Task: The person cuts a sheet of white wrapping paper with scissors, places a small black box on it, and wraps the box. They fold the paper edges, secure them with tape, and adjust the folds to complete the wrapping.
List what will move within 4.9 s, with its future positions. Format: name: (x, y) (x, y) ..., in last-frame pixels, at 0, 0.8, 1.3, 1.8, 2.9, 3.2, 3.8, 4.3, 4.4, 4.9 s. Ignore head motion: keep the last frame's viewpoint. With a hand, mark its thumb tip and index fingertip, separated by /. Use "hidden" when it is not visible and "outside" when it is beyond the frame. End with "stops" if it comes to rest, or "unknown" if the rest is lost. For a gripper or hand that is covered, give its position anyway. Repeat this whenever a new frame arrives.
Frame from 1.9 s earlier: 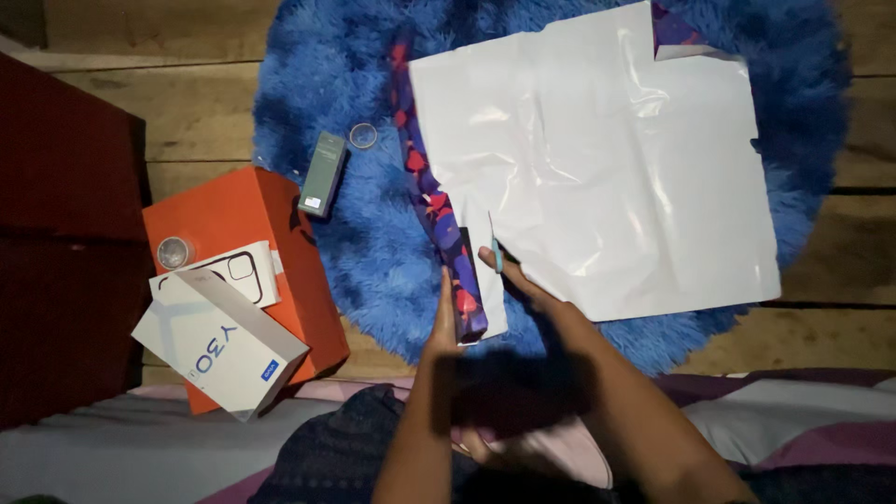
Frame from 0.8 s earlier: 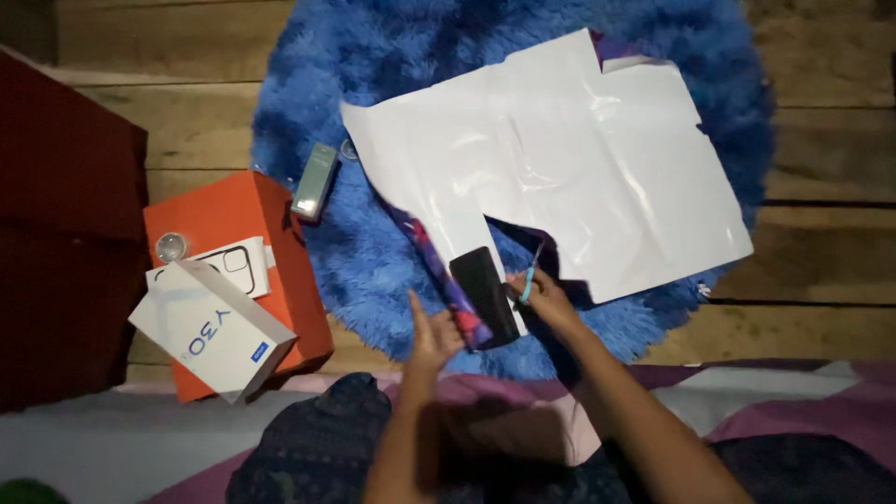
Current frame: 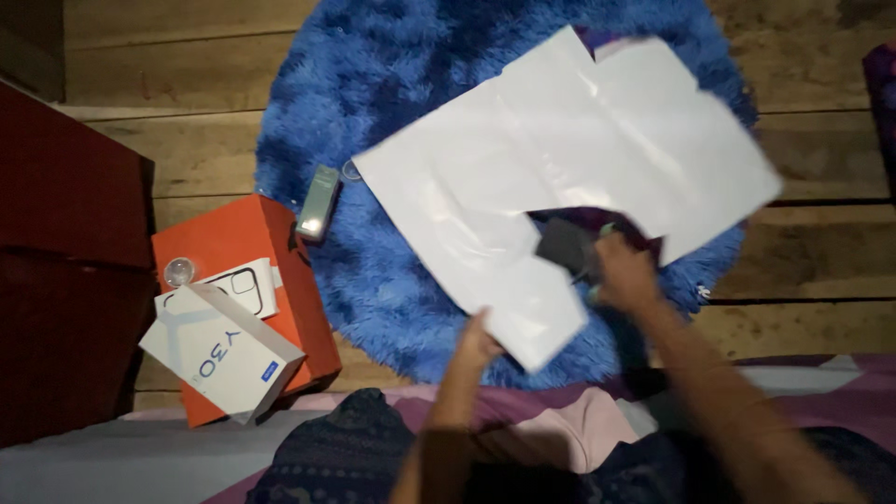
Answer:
light blue scissors: (602, 260) (562, 308) (635, 236) (541, 316) (529, 334) (524, 328) (528, 326) (527, 325) (528, 326) (526, 318)
large white-backed wrapping paper sheet: (553, 175) (549, 184) (494, 173) (491, 149) stops
small black box: (568, 248) (730, 295) stops
left hand: (487, 303)/(506, 306) (419, 246)/(424, 249) (447, 304)/(444, 301) (500, 289)/(499, 291) (507, 296)/(504, 293) (508, 297)/(510, 299) stops
right hand: (597, 292)/(602, 249) (555, 309)/(578, 290) (623, 242)/(645, 230) (539, 318)/(556, 312) (518, 338)/(526, 350) (518, 336)/(527, 344) (522, 332)/(531, 344) (521, 332)/(529, 342) (521, 333)/(529, 342) (519, 324)/(528, 335)

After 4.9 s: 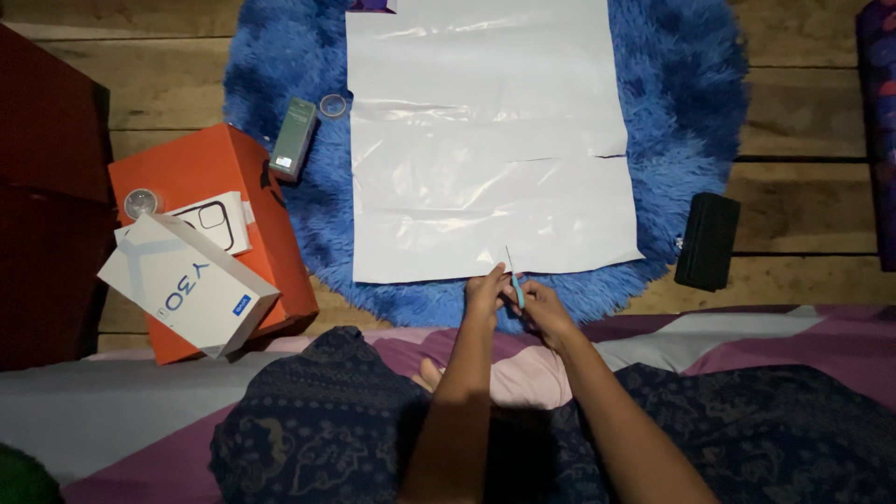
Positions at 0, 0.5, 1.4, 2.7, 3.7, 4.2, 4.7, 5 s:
light blue scissors: (515, 283) (517, 275) (523, 252) (521, 231) (522, 214) (522, 210) (526, 251) (541, 301)
large white-backed wrapping paper sheet: (486, 119) (490, 119) (498, 124) (501, 127) (504, 127) (504, 127) (494, 121) (484, 120)
left hand: (503, 267)/(506, 267) (506, 268)/(507, 269) (511, 268)/(511, 263) (512, 273)/(506, 260) (515, 279)/(513, 271) (516, 279)/(511, 270) (496, 270)/(496, 274) (492, 251)/(475, 279)
right hand: (508, 288)/(516, 300) (510, 278)/(515, 294) (512, 259)/(518, 280) (510, 241)/(507, 248) (509, 221)/(515, 225) (509, 216)/(517, 224) (522, 264)/(528, 269) (551, 317)/(554, 307)

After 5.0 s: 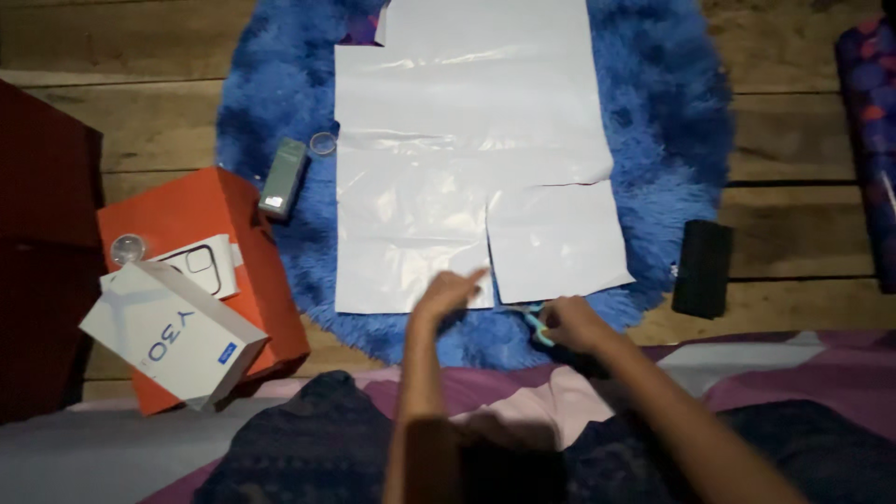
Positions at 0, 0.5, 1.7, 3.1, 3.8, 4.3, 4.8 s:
light blue scissors: (532, 322) (531, 327) (531, 327) (531, 327) (531, 327) (535, 314) (655, 256)
small black box: (703, 269) (703, 269) (707, 272) (512, 258) stops
small piece of purple heart-patterned wrapping paper: (557, 242) (557, 242) (591, 249) (493, 239) (508, 248) (509, 259) (513, 259)
left hand: (483, 271)/(468, 300) (474, 230)/(476, 203) (512, 265)/(499, 249) (461, 275)/(463, 256) (480, 280)/(486, 261) (505, 326)/(489, 267) (488, 299)/(490, 262)
right hand: (545, 336)/(547, 325) (566, 310)/(559, 324) (677, 275)/(720, 280) (531, 283)/(529, 233) (537, 314)/(538, 295) (557, 324)/(546, 302) (638, 278)/(640, 255)

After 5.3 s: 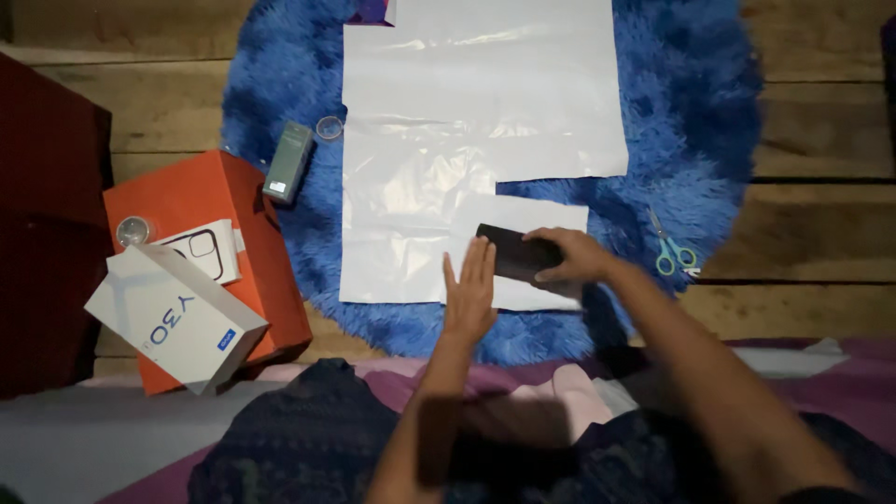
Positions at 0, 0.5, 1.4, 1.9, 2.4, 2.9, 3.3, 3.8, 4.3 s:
small black box: (521, 255) (534, 228) (518, 250) (519, 246) (518, 254) (519, 250) (519, 250) (529, 242) (529, 242)
small piece of purple heart-patterned wrapping paper: (518, 251) (523, 245) (523, 245) (522, 245) (524, 248) (524, 247) (523, 244) (525, 234) (527, 233)
left hand: (487, 296)/(490, 245) (492, 300)/(498, 276) (504, 304)/(503, 289) (504, 304)/(505, 291) (503, 300)/(504, 293) (503, 299)/(504, 293) (504, 294)/(505, 288) (499, 260)/(492, 254) (493, 252)/(499, 229)
right hand: (541, 277)/(528, 239) (548, 258)/(565, 209) (540, 280)/(531, 226) (533, 241)/(541, 223) (538, 277)/(526, 229) (540, 272)/(527, 228) (538, 277)/(529, 224) (547, 265)/(553, 258) (543, 260)/(553, 253)

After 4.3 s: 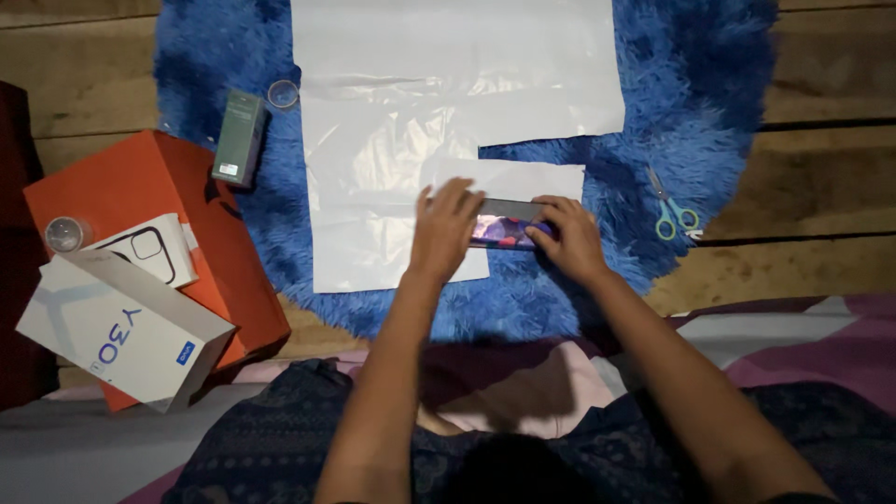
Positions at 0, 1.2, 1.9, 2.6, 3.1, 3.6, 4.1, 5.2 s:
small black box: (514, 213) (513, 207) (507, 217) (494, 223) (485, 213) (511, 228) (505, 229) (509, 244)
small piece of purple heart-patterned wrapping paper: (510, 204) (510, 198) (501, 208) (495, 217) (487, 219) (504, 228) (505, 229) (505, 244)
left hand: (475, 226)/(480, 202) (495, 254)/(508, 212) (500, 225)/(503, 214) (505, 286)/(501, 242) (494, 270)/(500, 234) (503, 280)/(507, 247) (501, 274)/(509, 240) (450, 233)/(462, 220)
right hand: (528, 232)/(538, 224) (517, 241)/(511, 205) (515, 252)/(510, 223) (511, 203)/(518, 166) (512, 212)/(511, 204) (469, 223)/(452, 212) (545, 230)/(528, 216) (558, 229)/(537, 213)

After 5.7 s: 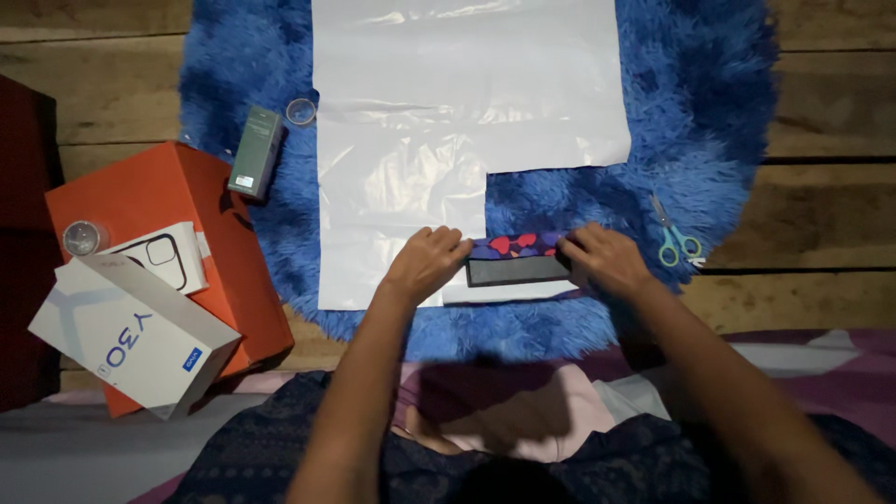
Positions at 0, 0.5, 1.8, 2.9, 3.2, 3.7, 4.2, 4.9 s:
small black box: (518, 269) (517, 273) (586, 350) outside outside outside outside outside
small piece of purple heart-patterned wrapping paper: (515, 263) (516, 268) (592, 317) (518, 503) (513, 502) (489, 484) outside (550, 492)
left hand: (457, 256)/(466, 246) (496, 248)/(489, 244) (545, 333)/(546, 322) outside/(511, 468) (529, 484)/(522, 458) (468, 436)/(496, 425) outside/(525, 468) (533, 485)/(534, 447)
right hand: (579, 258)/(563, 243) (571, 261)/(552, 244) (595, 417)/(621, 379) outside/(592, 489) outside outside outside/(588, 452) outside/(581, 464)

